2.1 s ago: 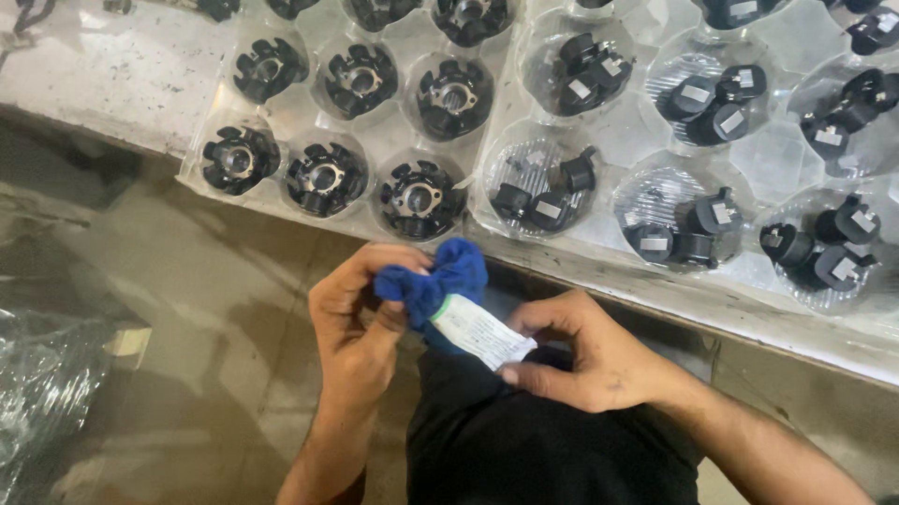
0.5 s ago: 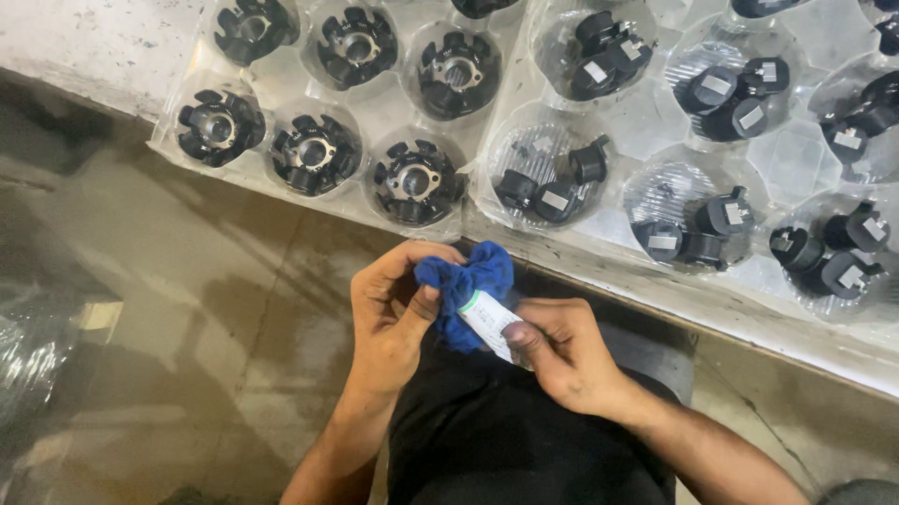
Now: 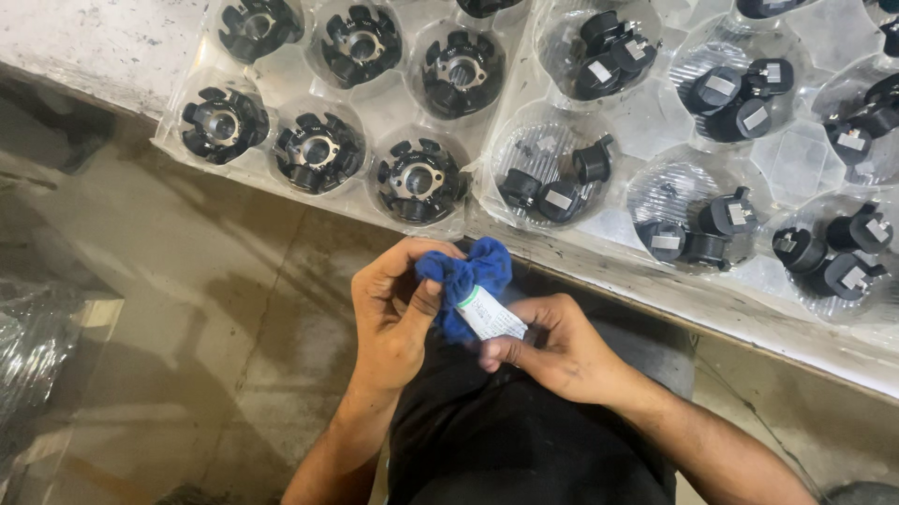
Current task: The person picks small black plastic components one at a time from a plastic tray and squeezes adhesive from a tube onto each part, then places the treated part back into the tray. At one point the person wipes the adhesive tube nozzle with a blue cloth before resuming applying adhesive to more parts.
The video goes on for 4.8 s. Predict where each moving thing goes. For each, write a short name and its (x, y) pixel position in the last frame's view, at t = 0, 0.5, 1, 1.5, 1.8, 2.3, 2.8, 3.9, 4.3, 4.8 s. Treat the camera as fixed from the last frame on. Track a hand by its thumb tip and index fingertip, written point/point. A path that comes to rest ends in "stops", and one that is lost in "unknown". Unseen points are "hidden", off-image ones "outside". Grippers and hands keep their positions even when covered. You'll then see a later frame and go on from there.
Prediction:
blue cloth: (468, 278) (463, 278) (467, 278) (461, 281) (488, 290) (489, 292) (495, 288) (480, 306) (475, 313) (465, 295)
white and blue adhesive tube: (487, 314) (493, 321) (490, 337) (499, 343) (507, 367) (520, 327) (515, 326) (532, 324) (531, 320) (516, 316)
left hand: (443, 279)/(455, 264) (440, 280)/(449, 260) (431, 275)/(454, 257) (430, 277)/(452, 256) (452, 268)/(474, 261) (464, 292)/(485, 268) (469, 287)/(484, 264) (460, 330)/(466, 295) (466, 327)/(462, 305) (451, 305)/(448, 283)
right hand: (488, 350)/(488, 357) (508, 352)/(485, 340) (514, 395)/(503, 374) (532, 388)/(525, 346) (552, 445)/(532, 427) (530, 363)/(540, 368) (534, 358)/(565, 369) (557, 361)/(546, 309) (553, 336)/(538, 304) (519, 323)/(540, 304)

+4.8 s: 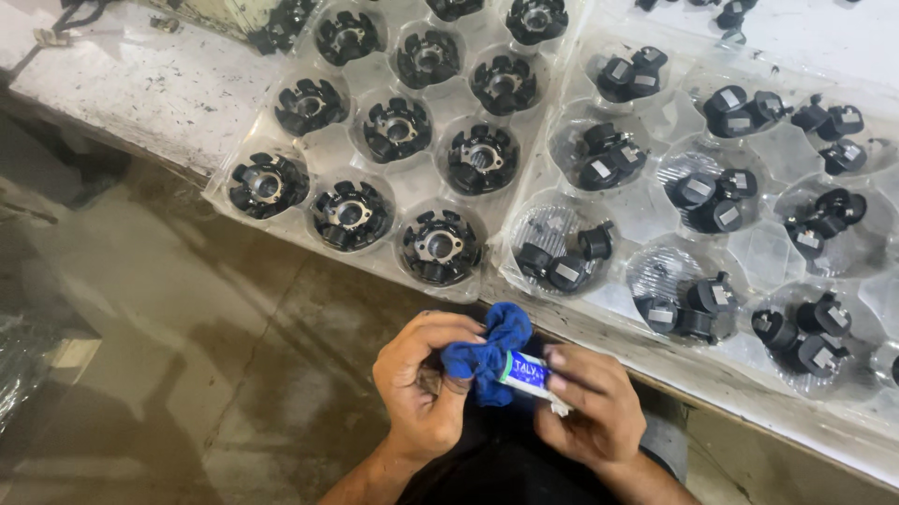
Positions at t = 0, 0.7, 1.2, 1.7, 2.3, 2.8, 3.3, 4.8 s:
blue cloth: (487, 351) (440, 343) (152, 131) (204, 57) stops
white and blue adhesive tube: (528, 375) (496, 351) (563, 365) (654, 392) (768, 411) (740, 412) (726, 421) (704, 428)
small black plastic component: (615, 76) (615, 76) (615, 76) (615, 76) (615, 162) (616, 273) (618, 323) (624, 330)
left hand: (476, 359)/(473, 339) (423, 339)/(421, 328) (71, 113)/(57, 77) (492, 57)/(522, 16) (603, 75)/(626, 58) (628, 297)/(592, 241) (630, 349)/(625, 289) (625, 358)/(624, 301)
right hand: (530, 382)/(551, 364) (508, 368)/(509, 335) (591, 381)/(568, 347) (687, 419)/(666, 375) (795, 445)/(793, 411) (746, 429)/(793, 417) (726, 432)/(784, 435) (703, 475)/(750, 457)

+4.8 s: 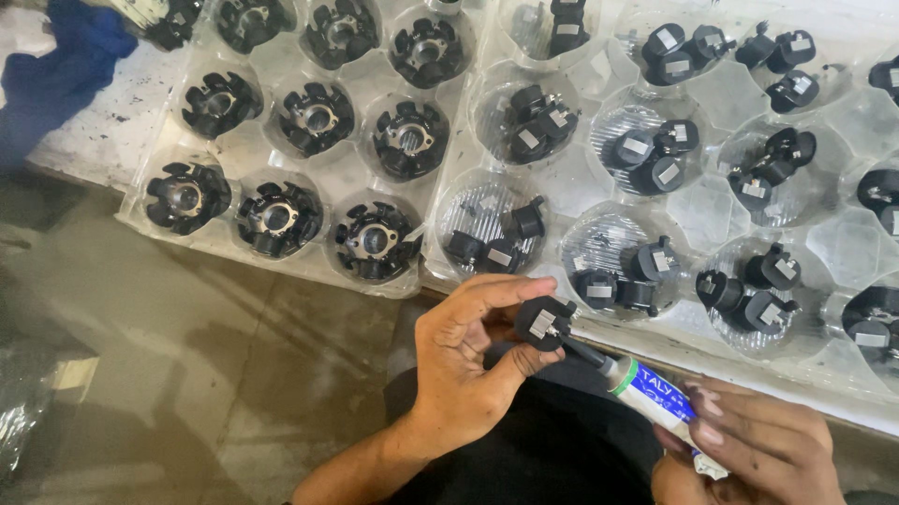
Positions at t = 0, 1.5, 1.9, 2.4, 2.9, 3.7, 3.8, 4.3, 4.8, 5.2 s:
white and blue adhesive tube: (656, 397) (675, 397) (677, 395) (738, 395) (732, 372) (739, 352) (714, 355) (662, 390) (654, 404) (655, 406)
small black plastic component: (544, 323) (574, 350) (565, 345) (523, 8) stops
small black plastic component: (567, 35) (567, 35) (567, 35) (567, 35) (567, 35) (501, 207) (496, 265) (546, 318) stops
left hand: (553, 348)/(546, 290) (562, 375)/(588, 324) (551, 369)/(583, 322) (524, 37)/outside (524, 12)/outside (530, 239)/(474, 197) (529, 295)/(481, 242) (562, 343)/(553, 283) stops
right hand: (658, 443)/(697, 425) (673, 419)/(729, 426) (683, 414)/(739, 422) (761, 418)/(799, 445) (752, 394)/(788, 410) (747, 371)/(786, 379) (716, 366)/(753, 378) (655, 417)/(724, 415) (645, 424)/(694, 445) (642, 440)/(690, 446)

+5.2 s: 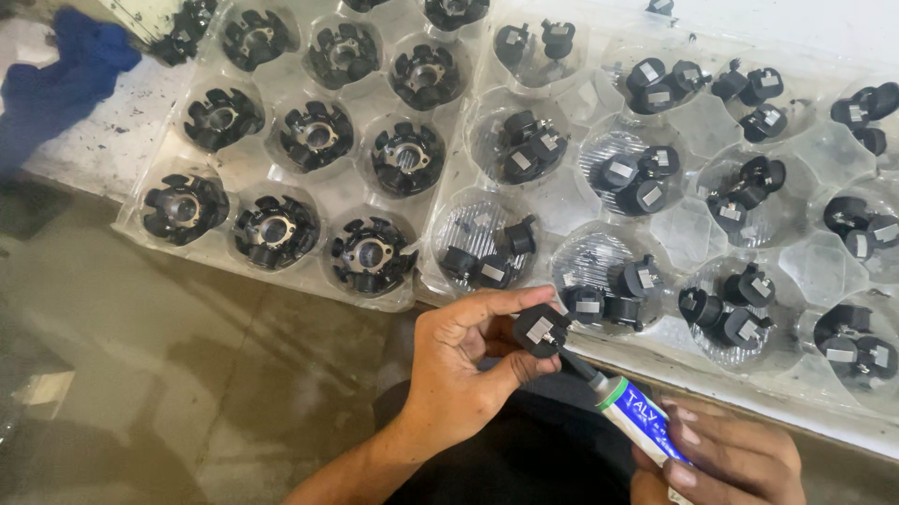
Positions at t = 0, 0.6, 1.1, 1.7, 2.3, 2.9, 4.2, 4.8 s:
white and blue adhesive tube: (641, 418) (675, 431) (660, 417) (717, 426) (705, 413) (691, 397) (684, 410) (678, 412)
small black plastic component: (541, 330) (570, 364) (561, 355) (525, 242) (551, 46) hidden (549, 67) (549, 67)
small black plastic component: (558, 38) (558, 38) (558, 38) (558, 38) hidden hidden (577, 318) (587, 326)
left hand: (552, 361)/(547, 294) (556, 390)/(576, 332) (545, 375)/(574, 338) (526, 277)/(519, 211) (519, 56)/(553, 30) (574, 33)/outside (585, 346)/(588, 282) (590, 356)/(601, 287)
right hand: (628, 452)/(674, 457) (699, 456)/(732, 443) (646, 429)/(701, 451) (693, 444)/(769, 433) (711, 426)/(761, 445) (699, 409)/(744, 420) (702, 417)/(757, 419) (659, 440)/(714, 448)

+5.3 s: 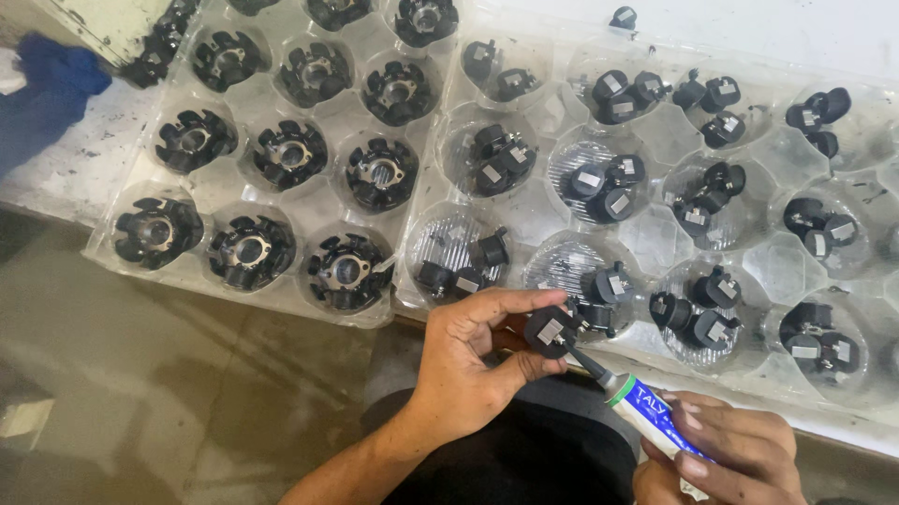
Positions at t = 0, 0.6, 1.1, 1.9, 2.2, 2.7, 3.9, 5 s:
white and blue adhesive tube: (649, 412) (680, 420) (664, 415) (713, 427) (699, 414) (698, 413) (683, 410) (653, 412)
small black plastic component: (549, 331) (563, 347) (573, 357) (551, 235) (548, 18) hidden (526, 49) (526, 49)
small black plastic component: (610, 86) (610, 86) (610, 86) (610, 86) (610, 86) (610, 86) (553, 315) (554, 332)
left hand: (560, 359)/(562, 294) (569, 373)/(574, 314) (557, 376)/(578, 333) (543, 271)/(548, 201) (551, 43)/(524, 15) (551, 58)/(524, 5) (571, 344)/(562, 276) (562, 364)/(566, 297)
right hand: (639, 443)/(684, 447) (656, 422)/(723, 433) (671, 408)/(717, 441) (693, 427)/(733, 418) (693, 450)/(753, 441) (690, 437)/(744, 438) (700, 438)/(748, 423) (636, 447)/(686, 446)

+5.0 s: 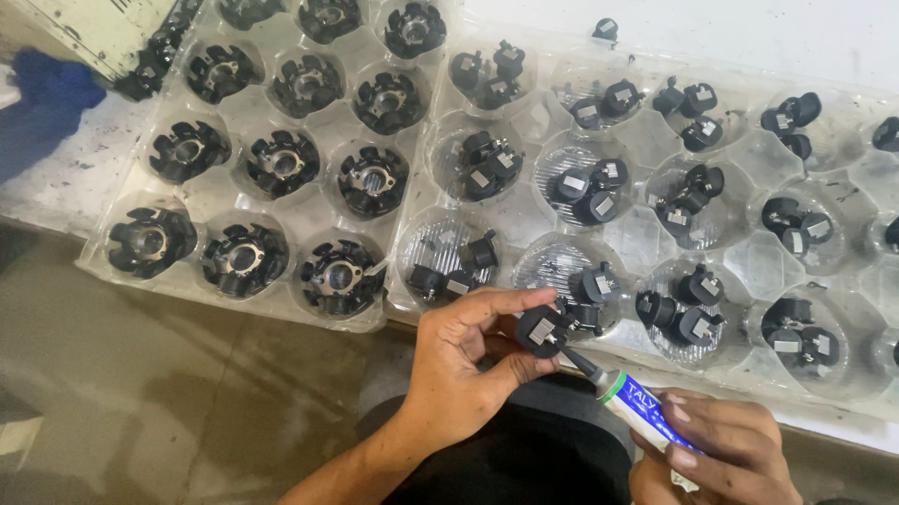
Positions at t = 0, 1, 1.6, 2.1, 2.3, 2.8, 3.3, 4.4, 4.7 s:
white and blue adhesive tube: (642, 410) (652, 409) (650, 405) (718, 419) (705, 419) (706, 405) (705, 408) (648, 420) (653, 423)
small black plastic component: (542, 331) (559, 361) (548, 353) (550, 250) (556, 97) hidden hidden (596, 67) (596, 67)
small black plastic component: (589, 112) (589, 112) (589, 112) (589, 112) (589, 112) (589, 112) hidden (550, 333) (556, 346)
left hand: (550, 362)/(552, 297) (552, 380)/(564, 329) (534, 368)/(556, 330) (544, 288)/(549, 223) (553, 126)/(561, 73) (566, 56)/(570, 57) (587, 101)/(563, 76) (568, 362)/(538, 320) (571, 372)/(566, 307)
right hand: (627, 445)/(674, 442) (640, 421)/(700, 438) (632, 432)/(693, 435) (690, 423)/(767, 417) (703, 430)/(769, 444) (705, 420)/(762, 437) (703, 428)/(759, 443) (681, 448)/(684, 414) (633, 439)/(696, 449)

